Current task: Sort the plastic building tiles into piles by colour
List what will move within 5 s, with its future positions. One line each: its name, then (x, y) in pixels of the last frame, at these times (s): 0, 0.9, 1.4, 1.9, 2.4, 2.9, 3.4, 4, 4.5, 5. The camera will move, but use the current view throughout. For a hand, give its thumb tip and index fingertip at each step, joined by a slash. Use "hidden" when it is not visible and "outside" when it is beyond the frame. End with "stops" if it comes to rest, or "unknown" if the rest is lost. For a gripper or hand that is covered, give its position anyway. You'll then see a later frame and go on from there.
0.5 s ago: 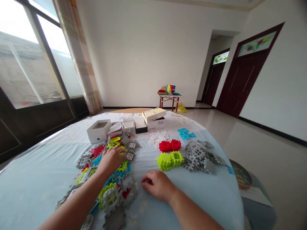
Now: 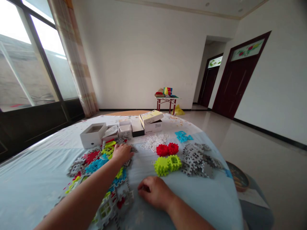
grey solid square tile: hidden (131, 153) (158, 151) (196, 163) stops
left hand: (133, 153)/(132, 151) (133, 148)/(131, 152) (159, 146)/(157, 149) (181, 145)/(180, 143) (136, 155)/(138, 152) (141, 154)/(141, 150) (146, 136)/(143, 133) (130, 163)/(131, 156) (129, 170)/(132, 165) unknown

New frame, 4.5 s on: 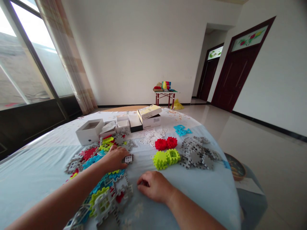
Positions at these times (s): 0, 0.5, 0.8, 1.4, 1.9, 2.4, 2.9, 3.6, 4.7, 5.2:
grey solid toothed tile: hidden hidden (134, 157) (154, 150) (197, 150) (197, 150) (197, 150) (197, 150) (197, 150) hidden
grey triangular tile: hidden hidden hidden hidden hidden hidden hidden hidden (134, 142) (193, 167)

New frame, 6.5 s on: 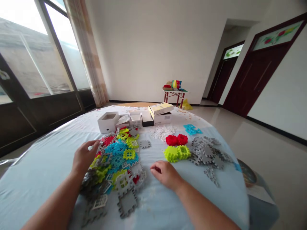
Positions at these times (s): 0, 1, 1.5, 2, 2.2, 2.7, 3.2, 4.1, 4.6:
grey solid square tile: hidden (170, 139) (203, 139) hidden hidden hidden hidden hidden hidden
grey solid square tile: (145, 144) (145, 144) (145, 144) (145, 144) (145, 144) (143, 144) (170, 137) hidden hidden
right hand: (153, 171)/(150, 171) (175, 140)/(175, 138) (206, 133)/(207, 132) (171, 138)/(170, 136) (153, 147)/(151, 144) (141, 148)/(143, 140) (166, 140)/(169, 132) (132, 178)/(133, 161) (127, 194)/(131, 168)

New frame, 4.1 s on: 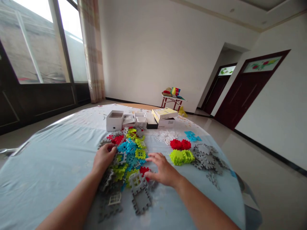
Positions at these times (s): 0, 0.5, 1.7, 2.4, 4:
lime green window tile: (141, 153) (141, 153) (141, 153) (141, 153) (154, 151)
left hand: (116, 148)/(115, 146) (126, 147)/(126, 146) (108, 141)/(110, 143) (109, 141)/(111, 145) unknown
right hand: (146, 175)/(146, 160) (142, 190)/(142, 167) (157, 149)/(154, 144) (148, 142)/(149, 135) (149, 160)/(148, 146)

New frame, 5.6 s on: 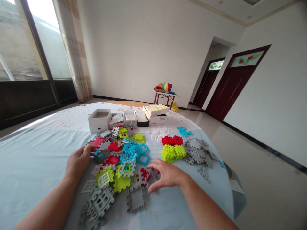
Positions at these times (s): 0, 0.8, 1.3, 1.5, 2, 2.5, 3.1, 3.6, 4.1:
grey tile with round hole: (154, 173) (146, 166) (194, 140) (199, 142) hidden hidden hidden hidden hidden
right hand: (150, 191)/(146, 167) (146, 176)/(142, 160) (192, 141)/(194, 134) (198, 142)/(201, 135) (170, 148)/(166, 143) (141, 163)/(138, 160) (149, 161)/(143, 158) (148, 163)/(141, 161) (151, 157)/(146, 154)

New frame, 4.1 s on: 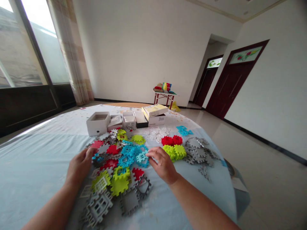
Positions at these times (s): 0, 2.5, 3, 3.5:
grey tile with round hole: (143, 186) (196, 141) (191, 145) hidden
right hand: (149, 158)/(145, 156) (193, 145)/(198, 136) (189, 145)/(190, 138) (159, 165)/(154, 163)

